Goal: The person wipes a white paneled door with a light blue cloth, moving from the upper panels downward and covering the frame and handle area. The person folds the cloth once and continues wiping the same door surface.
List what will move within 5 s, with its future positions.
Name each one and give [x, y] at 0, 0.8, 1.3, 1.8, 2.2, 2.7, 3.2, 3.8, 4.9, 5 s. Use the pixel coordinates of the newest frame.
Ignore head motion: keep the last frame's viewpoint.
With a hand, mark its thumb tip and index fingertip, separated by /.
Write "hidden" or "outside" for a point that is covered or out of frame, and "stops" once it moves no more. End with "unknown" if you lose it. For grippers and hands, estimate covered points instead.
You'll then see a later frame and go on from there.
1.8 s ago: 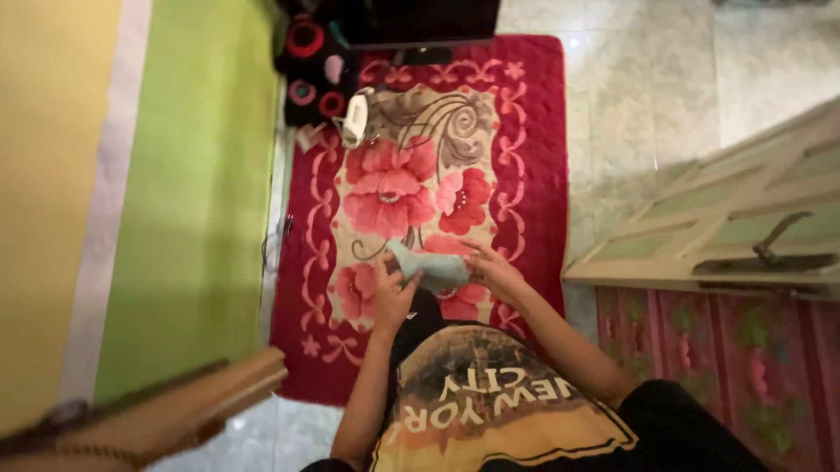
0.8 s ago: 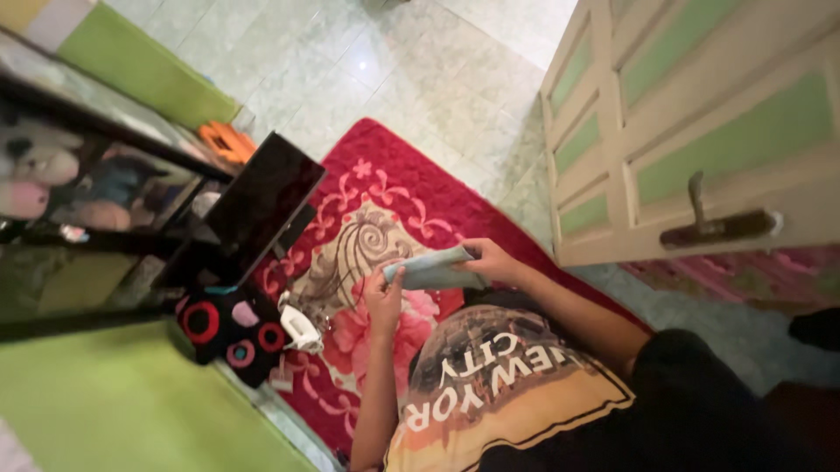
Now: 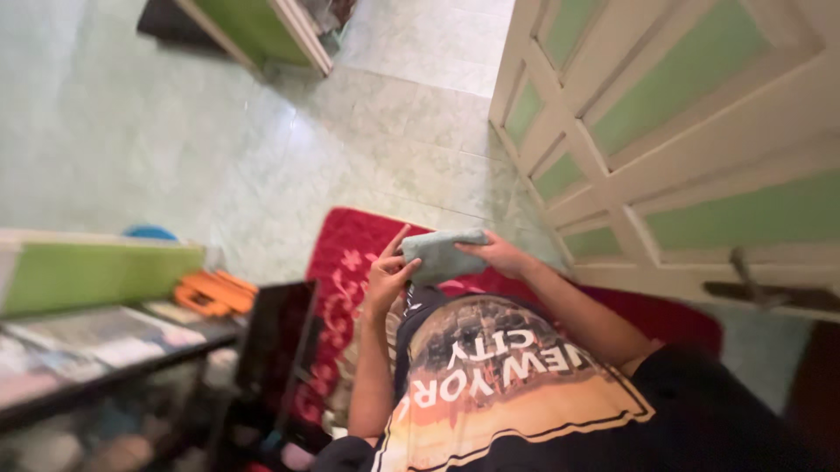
light blue cloth: [442, 256] [395, 126] [391, 17] outside outside outside outside outside [598, 29] [601, 28]
white door with green panels: [669, 144] [669, 144] [669, 144] [669, 144] [669, 144] [669, 144] [669, 144] [706, 45] [705, 10] [705, 10]
left hand: [417, 262]/[415, 269] [361, 111]/[355, 115] [373, 10]/outside outside outside outside outside outside outside outside
right hand: [460, 248]/[452, 243] [417, 130]/[410, 131] [391, 49]/[395, 4] outside outside [638, 17]/outside outside outside [653, 77]/[658, 37] [641, 56]/[648, 27]

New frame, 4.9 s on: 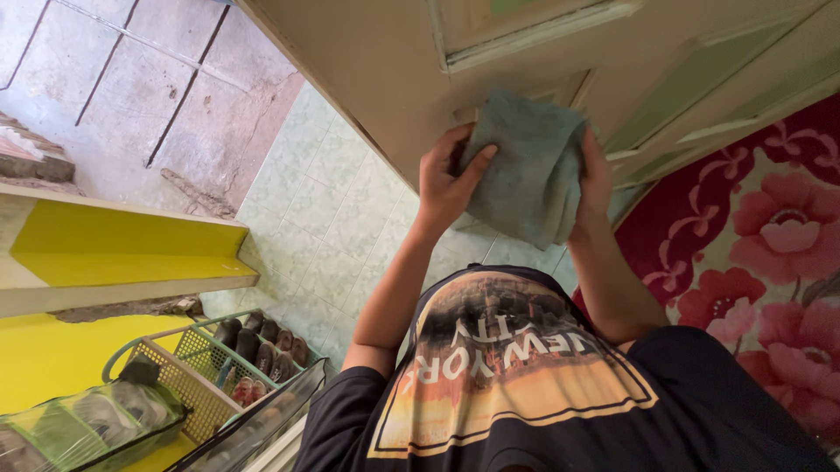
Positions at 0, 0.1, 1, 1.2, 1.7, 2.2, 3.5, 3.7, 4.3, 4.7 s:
light blue cloth: [525, 168] [528, 168] [565, 52] [564, 46] [534, 46] [610, 31] [495, 89] [498, 96] [625, 20] [541, 41]
white door with green panels: [551, 85] [551, 85] [566, 79] [568, 74] [563, 71] [554, 81] [580, 81] [581, 82] [589, 96] [579, 89]
left hand: [494, 152]/[479, 129] [496, 153]/[479, 133] [464, 147]/[418, 78] [466, 146]/[420, 77] [463, 148]/[417, 80] [464, 158]/[427, 88] [414, 148]/[395, 69] [432, 152]/[410, 74] unknown
right hand: [588, 134]/[550, 120] [569, 141]/[537, 127] [506, 86]/[518, 41] [498, 87]/[512, 39] [487, 78]/[495, 39] [582, 42]/[597, 14] [469, 116]/[449, 94] [488, 122]/[471, 99] [586, 25]/outside [499, 63]/[516, 36]

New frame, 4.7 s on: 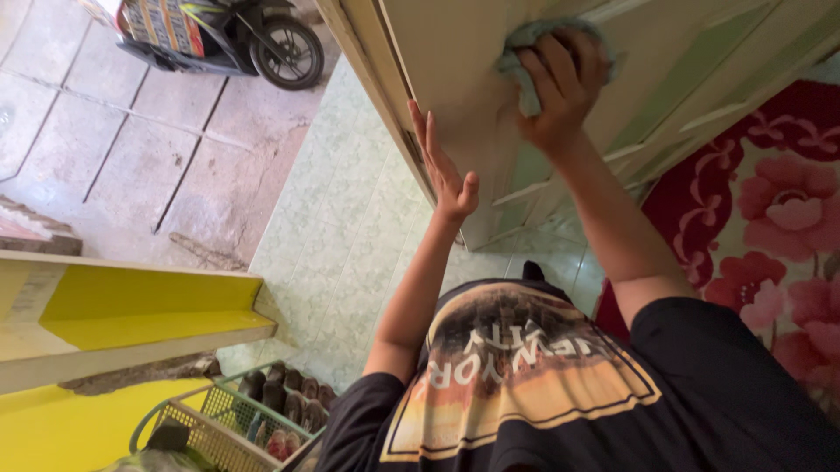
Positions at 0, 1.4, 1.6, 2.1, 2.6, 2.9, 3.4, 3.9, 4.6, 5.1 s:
light blue cloth: [554, 55] [581, 189] [587, 188] [612, 158] [672, 92] [570, 103] [665, 21] [580, 49] [630, 42] [606, 52]
white door with green panels: [597, 94] [602, 111] [602, 111] [572, 92] [553, 101] [533, 101] [532, 98] [511, 100] [499, 113] [498, 111]
left hand: [472, 174]/[428, 116] [524, 197]/[523, 187] [532, 192]/[531, 180] [550, 165]/[540, 144] [516, 117]/[475, 99] [508, 119]/[470, 97] [501, 120]/[464, 95] [518, 116]/[484, 99] [519, 125]/[467, 100] [521, 123]/[469, 102]
right hand: [515, 80]/[529, 53] [654, 169]/[614, 151] [660, 165]/[620, 152] [697, 139]/[647, 129] [757, 109]/[717, 66] [542, 122]/[556, 77] [652, 21]/[679, 8] [585, 73]/[590, 36] [597, 71]/[581, 50] [574, 73]/[559, 60]

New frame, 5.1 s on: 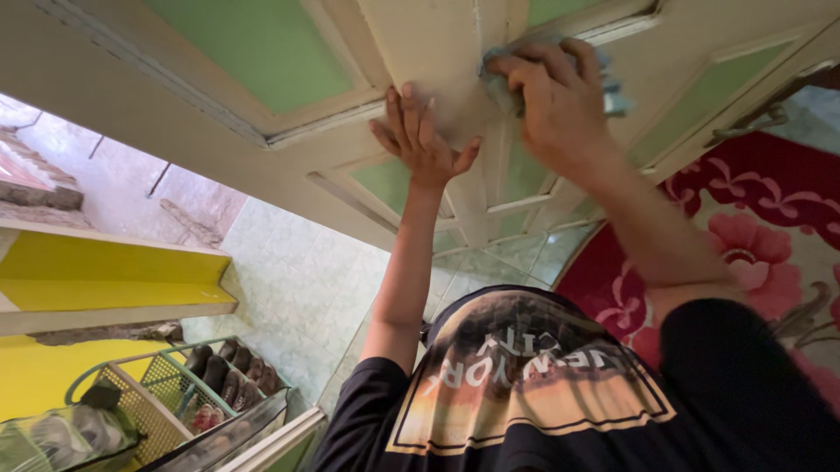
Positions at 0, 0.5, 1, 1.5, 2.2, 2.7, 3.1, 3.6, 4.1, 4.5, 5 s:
light blue cloth: [554, 73] [556, 69] [638, 113] [572, 196] [562, 215] [518, 230] [536, 211] [538, 217] [542, 233] [522, 229] [558, 212]
white door with green panels: [446, 113] [443, 112] [509, 161] stops
left hand: [476, 132]/[427, 101] [476, 131]/[427, 98] [491, 160]/[456, 133] [528, 186]/[524, 171] [510, 204]/[511, 196] [498, 237]/[511, 208] [471, 251]/[465, 208] [437, 224]/[428, 205] [546, 251]/[524, 211] [486, 206]/[487, 198] [489, 184]/[485, 178]
right hand: [525, 90]/[509, 73] [522, 91]/[505, 76] [651, 126]/[692, 82] [620, 186]/[632, 145] [608, 206]/[612, 164] [529, 278]/[534, 230] [606, 201]/[586, 191] [636, 188]/[612, 182] [564, 220]/[552, 221] [556, 214]/[555, 215] [636, 193]/[604, 185]

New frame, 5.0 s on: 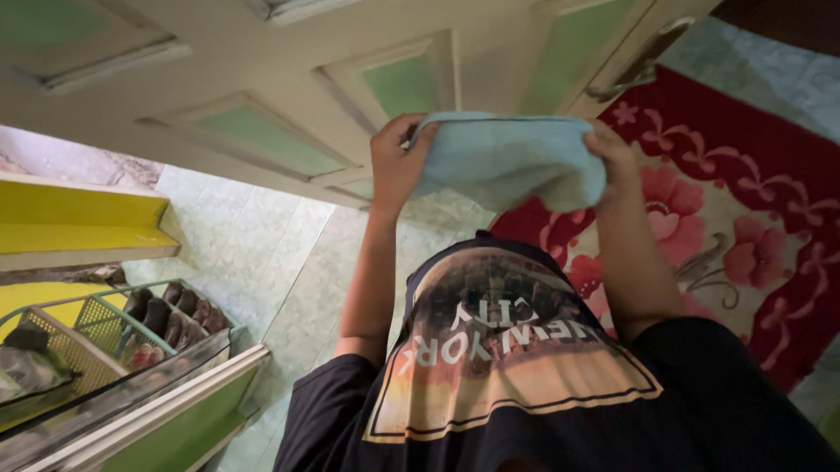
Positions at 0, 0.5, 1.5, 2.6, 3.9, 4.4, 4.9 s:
light blue cloth: [507, 157] [533, 29] [431, 5] outside [427, 18] outside outside
white door with green panels: [315, 79] [315, 79] [260, 67] [259, 44] [365, 30] [390, 23] [376, 9]
left hand: [433, 123]/[429, 117] [430, 74]/[380, 26] [372, 57]/[311, 15] [384, 79]/[328, 21] [374, 81]/[333, 26] [386, 87]/[351, 32] [376, 86]/[337, 25]
right hand: [586, 137]/[555, 129] [513, 76]/[507, 35] [405, 49]/[402, 16] [407, 9]/outside [373, 43]/[375, 14] [367, 10]/outside outside

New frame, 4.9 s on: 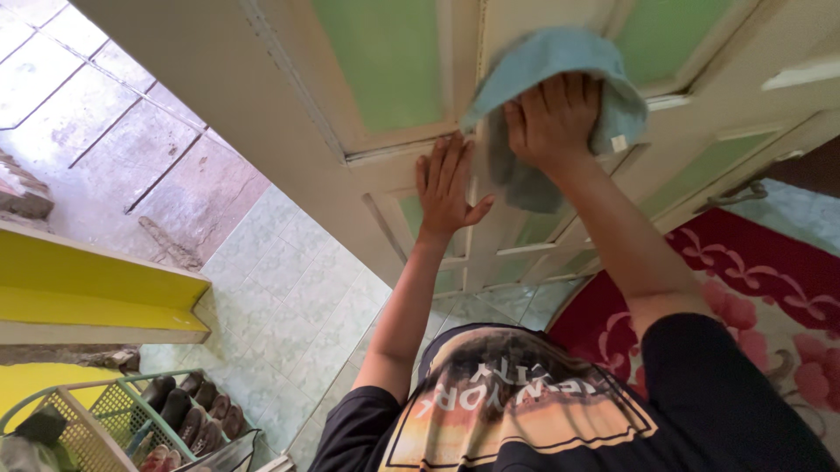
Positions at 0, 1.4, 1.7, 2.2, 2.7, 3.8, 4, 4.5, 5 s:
light blue cloth: [556, 94] [526, 174] [551, 137] [523, 177] [537, 182] [592, 146] [583, 148] [554, 177] [645, 149]
white door with green panels: [512, 138] [520, 140] [514, 138] [516, 148] [509, 152] [505, 158] [503, 159] [492, 162] [490, 147]
right hand: [511, 103]/[519, 75] [494, 171]/[505, 140] [514, 127]/[537, 94] [490, 175]/[502, 148] [507, 182]/[519, 156] [572, 134]/[579, 119] [561, 148]/[577, 127] [510, 185]/[514, 169] [576, 152]/[580, 141]

